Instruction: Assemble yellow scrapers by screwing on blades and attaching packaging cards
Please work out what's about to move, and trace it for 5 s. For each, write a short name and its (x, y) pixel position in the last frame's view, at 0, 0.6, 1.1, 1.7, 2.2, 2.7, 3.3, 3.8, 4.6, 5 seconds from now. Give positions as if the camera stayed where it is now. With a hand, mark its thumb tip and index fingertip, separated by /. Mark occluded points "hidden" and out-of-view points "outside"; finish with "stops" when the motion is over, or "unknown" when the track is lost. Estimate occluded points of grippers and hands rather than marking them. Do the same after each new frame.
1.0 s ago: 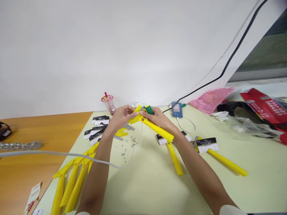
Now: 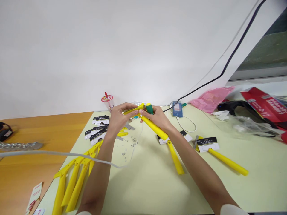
metal scraper blade: (142, 106) (142, 105) (140, 104) (141, 103) (142, 103) (142, 103) (139, 102) (136, 102) (139, 103) (139, 103)
left hand: (141, 110)/(138, 108) (138, 108)/(138, 107) (139, 108)/(137, 104) (137, 106)/(137, 102) (138, 105)/(137, 103) (138, 104)/(136, 102) (135, 104)/(135, 102) (131, 105)/(132, 101) (134, 109)/(135, 104) (136, 110)/(135, 105)
right hand: (138, 110)/(139, 113) (139, 109)/(142, 113) (137, 111)/(140, 115) (138, 110)/(141, 114) (136, 110)/(140, 114) (136, 111)/(140, 114) (138, 110)/(141, 113) (141, 107)/(145, 112) (140, 108)/(142, 112) (140, 108)/(141, 113)

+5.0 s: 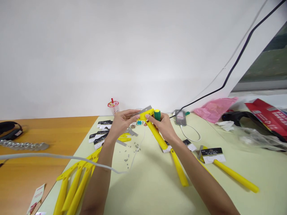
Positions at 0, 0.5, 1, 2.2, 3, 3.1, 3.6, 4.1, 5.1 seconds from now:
yellow scraper body: (153, 130) (153, 130) (153, 130) (153, 130) (153, 131) (153, 131) (154, 132) (154, 132) (158, 134)
green and yellow screwdriver: (157, 116) (157, 116) (157, 116) (156, 118) (155, 118) (156, 118) (156, 117) (156, 117) (162, 120)
left hand: (142, 116)/(141, 111) (142, 114)/(142, 110) (142, 117)/(142, 111) (139, 115)/(138, 117) (138, 117)/(143, 116) (138, 116)/(142, 114) (140, 115)/(144, 114) (141, 119)/(145, 114) (141, 120)/(142, 117)

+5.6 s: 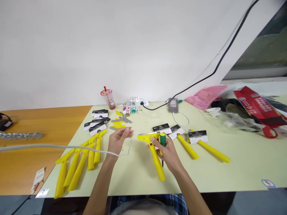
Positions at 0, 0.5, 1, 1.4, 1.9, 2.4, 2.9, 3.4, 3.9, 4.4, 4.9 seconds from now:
yellow scraper body: (154, 154) (154, 163) (153, 157) (151, 151) (151, 151) (151, 149) (151, 149) (149, 149) stops
green and yellow screwdriver: (163, 140) (163, 151) (162, 145) (158, 139) (155, 138) stops
metal scraper blade: (147, 134) (151, 142) (149, 139) (147, 133) (145, 134) (145, 132) (146, 132) (146, 132) (145, 133) stops
left hand: (130, 128)/(131, 127) (129, 154)/(130, 160) (144, 141)/(142, 132) (143, 135)/(143, 133) (142, 136)/(141, 135) (137, 133)/(139, 133) (128, 131)/(130, 128) (133, 135)/(137, 133) (133, 134)/(134, 135) (132, 135)/(132, 135) (133, 133)/(134, 134)
right hand: (151, 136)/(152, 143) (152, 146)/(153, 152) (150, 143)/(154, 149) (146, 137)/(149, 141) (145, 136)/(146, 141) (146, 136)/(148, 140) (147, 136)/(150, 139) (147, 135)/(149, 138) (146, 136)/(149, 138) stops

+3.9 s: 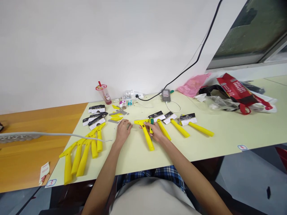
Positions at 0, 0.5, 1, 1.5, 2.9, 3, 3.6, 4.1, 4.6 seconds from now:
yellow scraper body: (146, 133) (146, 134) (146, 134) (147, 134) (147, 137) (148, 137) (148, 138) stops
left hand: (131, 125)/(131, 125) (130, 125)/(130, 126) (131, 122)/(131, 123) (135, 123)/(134, 124) (139, 128)/(142, 126) (138, 128)/(140, 126) (137, 127)/(138, 126) (137, 127)/(139, 126) (135, 127)/(136, 126)
right hand: (142, 122)/(145, 125) (142, 124)/(145, 126) (142, 123)/(145, 126) (142, 124)/(146, 126) (143, 124)/(147, 129) (144, 125)/(146, 129) (143, 128)/(145, 130) (142, 128)/(145, 130) (143, 130)/(147, 131)

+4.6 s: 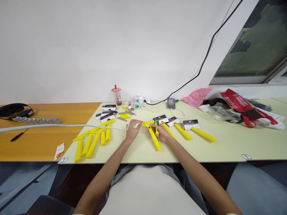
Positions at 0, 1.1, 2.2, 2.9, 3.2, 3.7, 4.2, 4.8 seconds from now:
yellow scraper body: (153, 135) (149, 127) (149, 128) (148, 131) stops
green and yellow screwdriver: (157, 124) (155, 119) (154, 119) stops
metal scraper blade: (148, 121) (146, 115) (146, 116) (143, 119) stops
left hand: (142, 123)/(143, 122) (132, 124)/(133, 123) (136, 120)/(135, 121) (140, 121)/(138, 121) (140, 122)/(139, 121) (140, 120)/(140, 120) (140, 120)/(139, 121) (136, 126)/(136, 126)
right hand: (149, 125)/(152, 127) (148, 118)/(150, 120) (147, 118)/(149, 120) (144, 121)/(146, 125) (144, 122)/(145, 124) (144, 121)/(145, 124) (144, 122)/(146, 124) (144, 121)/(148, 123)

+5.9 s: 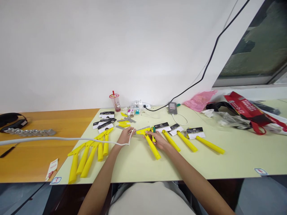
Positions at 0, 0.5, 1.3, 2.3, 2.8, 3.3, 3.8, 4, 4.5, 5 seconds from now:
left hand: (138, 130)/(135, 132) (142, 129)/(142, 130) (144, 133)/(145, 134) (142, 136)/(146, 134) (142, 135)/(146, 132) (142, 136)/(146, 133) (138, 130)/(140, 128) (140, 131)/(141, 131) (141, 131)/(139, 133) (140, 131)/(137, 134)

